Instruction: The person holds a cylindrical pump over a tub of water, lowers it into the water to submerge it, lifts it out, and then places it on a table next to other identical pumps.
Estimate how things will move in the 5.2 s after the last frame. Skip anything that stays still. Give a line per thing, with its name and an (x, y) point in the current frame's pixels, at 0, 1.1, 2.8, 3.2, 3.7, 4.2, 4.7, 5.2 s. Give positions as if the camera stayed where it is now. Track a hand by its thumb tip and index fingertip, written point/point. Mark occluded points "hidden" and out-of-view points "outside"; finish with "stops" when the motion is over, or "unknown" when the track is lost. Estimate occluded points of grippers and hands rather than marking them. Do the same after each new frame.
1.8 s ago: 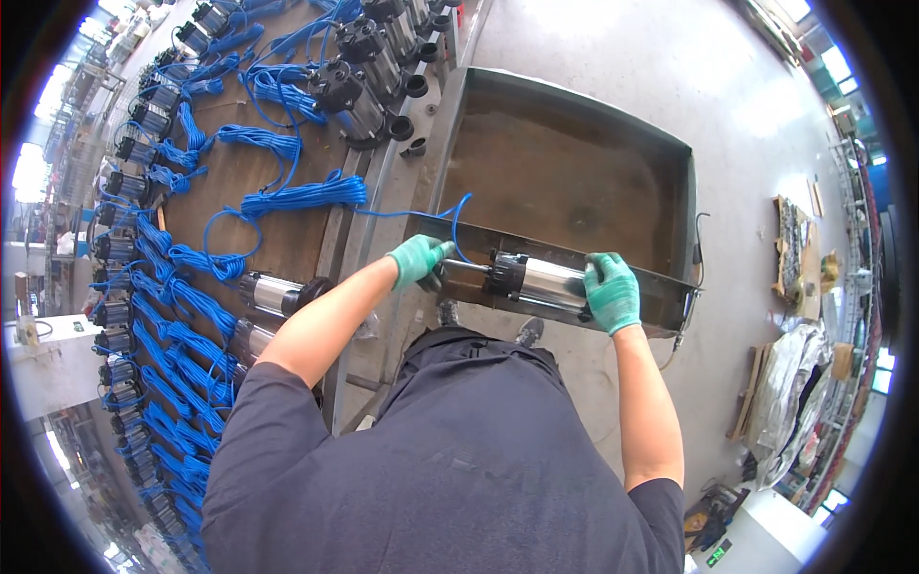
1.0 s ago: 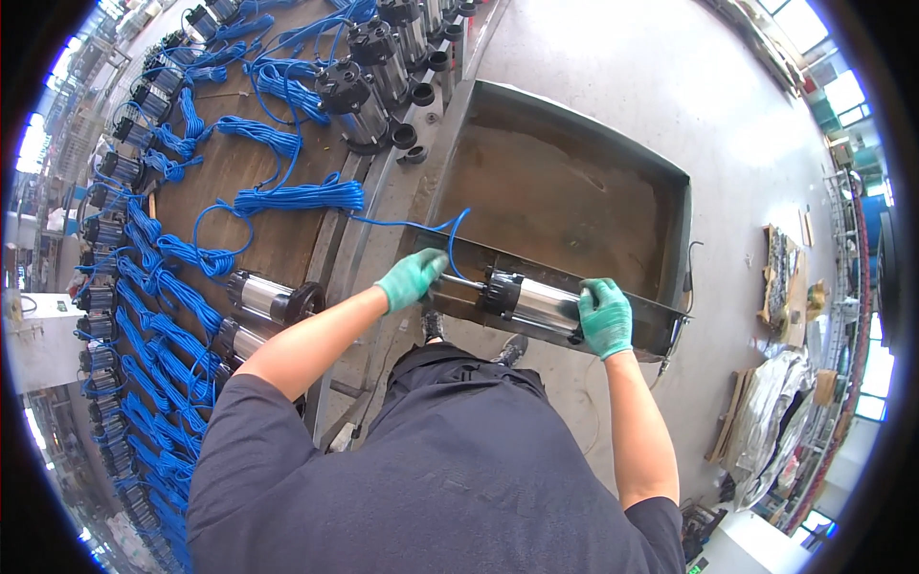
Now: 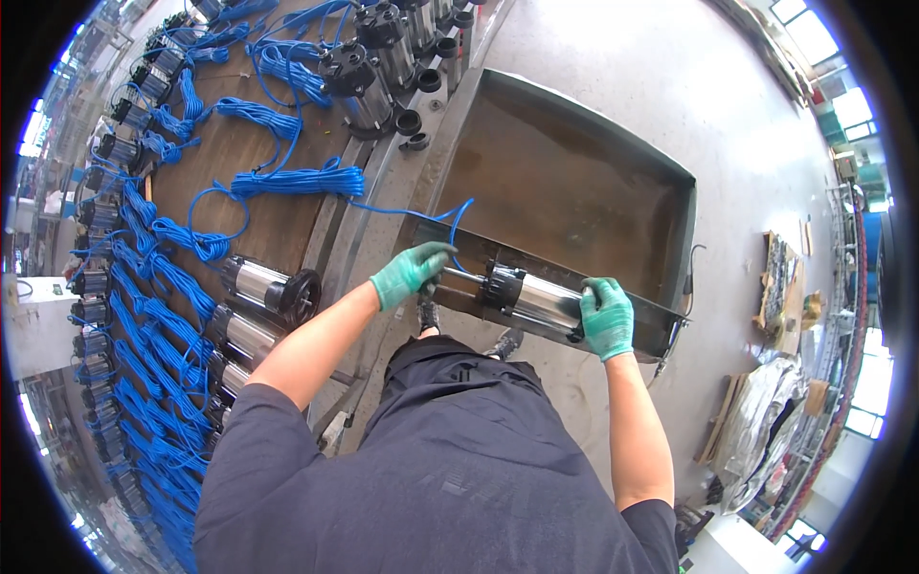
metal T-handle socket wrench: (458, 273) (461, 267) hidden hidden hidden hidden hidden (414, 232)
metal T-handle socket wrench: hidden (613, 330) (588, 318) (594, 320) (585, 315) (620, 316) (668, 328) (672, 332)
left hand: (446, 255)/(453, 255) (459, 271)/(455, 248) (493, 302)/(486, 261) (494, 301)/(487, 263) (492, 302)/(485, 261) (485, 298)/(481, 256) (486, 303)/(482, 261) (467, 259)/(471, 230)
right hand: (590, 289)/(589, 282) (629, 276)/(626, 272) (591, 327)/(594, 319) (604, 309)/(590, 309) (584, 330)/(580, 310) (629, 320)/(627, 316) (658, 336)/(665, 334) (594, 310)/(602, 294)

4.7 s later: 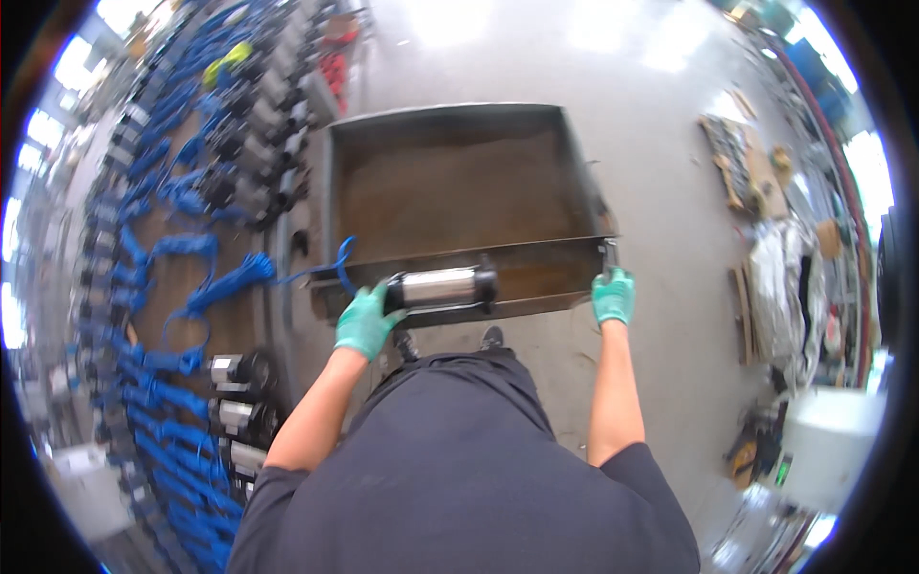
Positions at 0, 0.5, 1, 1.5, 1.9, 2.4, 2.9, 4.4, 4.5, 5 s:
steel and black cylindrical pump: (439, 288) (452, 287) (509, 270) (507, 275) (506, 275) (434, 290) (475, 278) (431, 279) (388, 281) (237, 316)
bundle of blue cable: (231, 284) (231, 284) (231, 284) (231, 284) (231, 284) (231, 284) (231, 284) (218, 295) (185, 311) (91, 399)
left hand: (403, 314)/(385, 280) (365, 284)/(357, 260) (420, 249)/(424, 217) (404, 245)/(404, 233) (434, 265)/(429, 237) (311, 287)/(310, 301) (371, 277)/(353, 281) (243, 288)/(253, 300) (208, 315)/(224, 317) (115, 366)/(108, 364)
right hand: (602, 271)/(610, 265) (503, 277)/(507, 259) (556, 270)/(549, 257) (534, 283)/(537, 265) (530, 282)/(531, 267) (490, 274)/(493, 259) (530, 277)/(535, 264) (494, 286)/(481, 271) (453, 285)/(443, 271) (253, 309)/(259, 301)

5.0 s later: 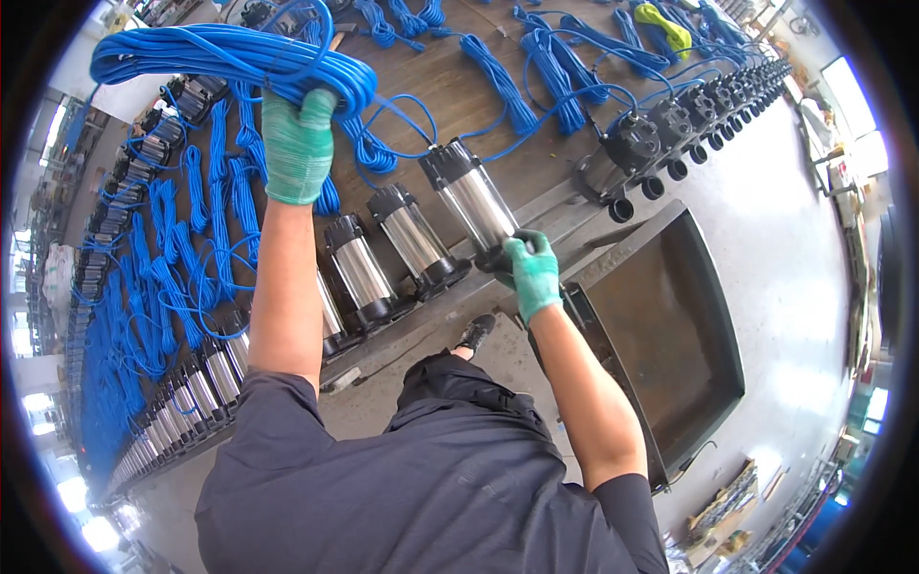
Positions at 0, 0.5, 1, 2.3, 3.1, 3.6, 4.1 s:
steel and black cylindrical pump: (619, 158) (619, 158) (610, 150) (593, 395) (591, 388) stops
bundle of blue cable: (237, 60) (385, 95) (397, 99) stops
metal T-handle socket wrench: (649, 487) (649, 487) (649, 487) (649, 487) (629, 488) (638, 486) (616, 445)
left hand: (337, 88)/(320, 64) (421, 147)/(410, 140) (624, 108)/(624, 111) (567, 333)/(546, 333) (573, 377)/(571, 338) (571, 374)/(567, 337) (569, 370)/(568, 338)
right hand: (507, 236)/(513, 232) (572, 295)/(571, 286) (610, 411)/(603, 403) (629, 430)/(640, 421) (617, 491)/(619, 498) (639, 487)/(635, 487) (618, 449)/(618, 444)

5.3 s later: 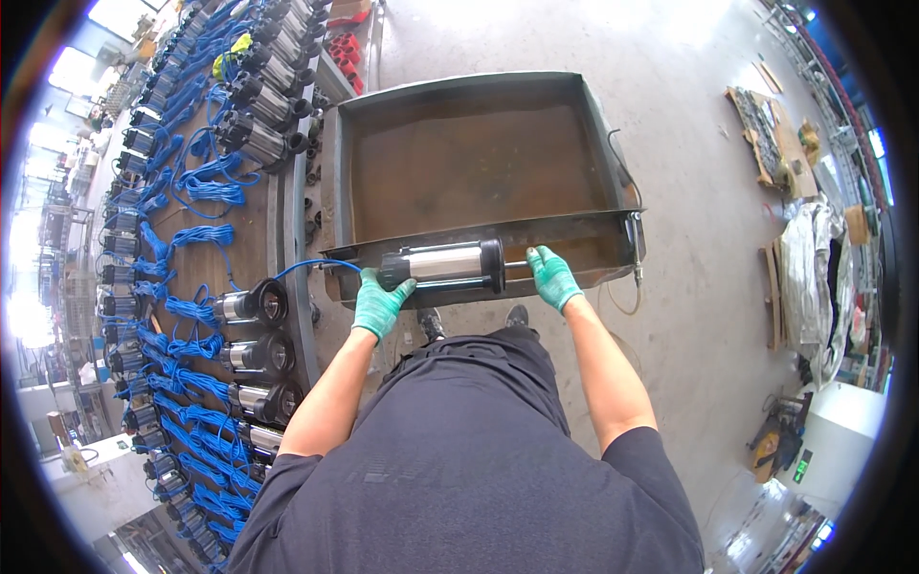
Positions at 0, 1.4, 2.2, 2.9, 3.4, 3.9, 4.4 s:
metal air nozzle with hose: (639, 244) (639, 244) (639, 244) (639, 244) (639, 244) (619, 218) (559, 283)
right hand: (528, 251)/(531, 251) (537, 241)/(541, 250) (541, 275)/(535, 241) (529, 242)/(528, 262) (627, 252)/(644, 247) (609, 213)/(618, 205) (555, 252)/(548, 254)

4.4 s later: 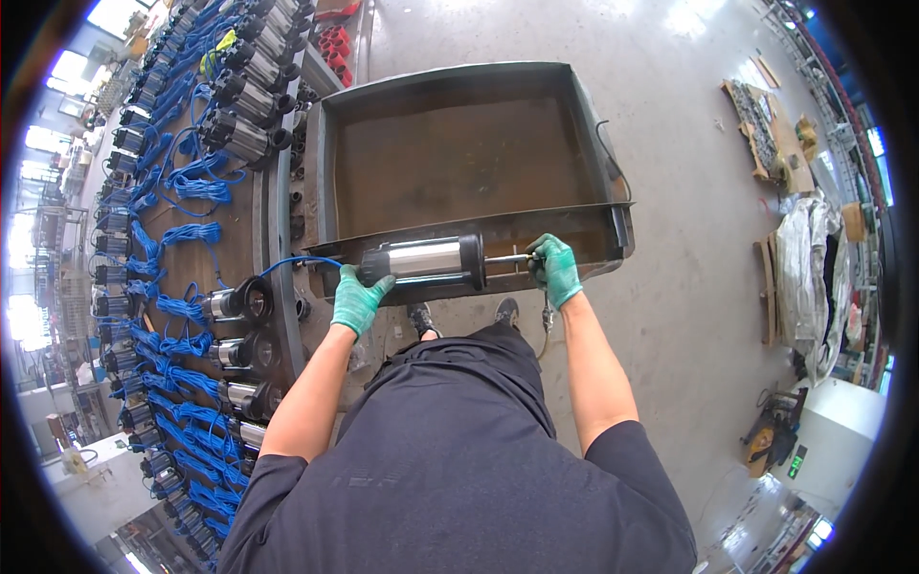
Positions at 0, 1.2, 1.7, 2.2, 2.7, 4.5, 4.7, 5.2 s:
steel and black cylindrical pump: (424, 263) (427, 263) (443, 259) (430, 262) (432, 264) hidden (434, 263) (433, 264)
metal T-handle socket wrench: (322, 260) (322, 260) (322, 260) (322, 260) (328, 262) (347, 273) (356, 273) (357, 273)
metal air nozzle with hose: (543, 280) (625, 231) (628, 238) (617, 238) stops
left hand: (392, 279)/(363, 266) (394, 278)/(367, 267) (402, 280)/(374, 269) (360, 285)/(358, 268) (317, 261)/(315, 261) (346, 271)/(357, 255) (356, 278)/(356, 271) (353, 280)/(355, 256)
right hand: (540, 248)/(532, 249) (628, 233)/(634, 219) (626, 208)/(638, 202) (461, 211)/(466, 202) (470, 209)/(473, 204) unknown

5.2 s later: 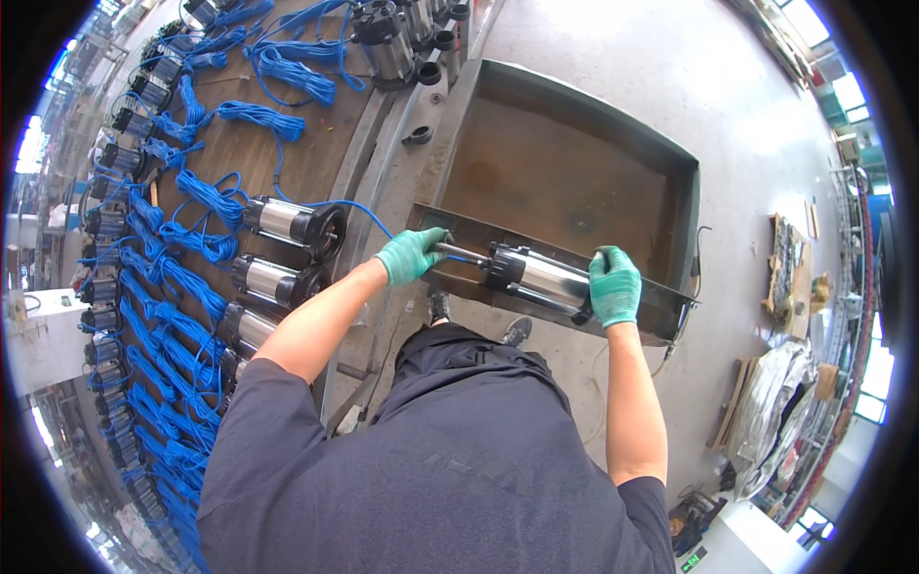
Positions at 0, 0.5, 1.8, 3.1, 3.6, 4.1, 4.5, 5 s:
metal air nozzle with hose: (679, 324) (679, 324) (679, 324) (679, 324) (679, 324) (671, 324) (563, 332) (399, 268)
left hand: (438, 253)/(450, 230) (454, 251)/(457, 240) (453, 251)/(451, 246) (438, 256)/(437, 245) (428, 243)/(441, 224) (432, 264)/(428, 233) (582, 303)/(575, 253) (378, 209)/(393, 228)
right hand: (601, 253)/(602, 252) (601, 253)/(601, 252) (601, 255)/(601, 254) (595, 255)/(596, 253) (586, 249)/(589, 247) (662, 337)/(657, 339) (551, 334)/(555, 317) (591, 273)/(595, 259)

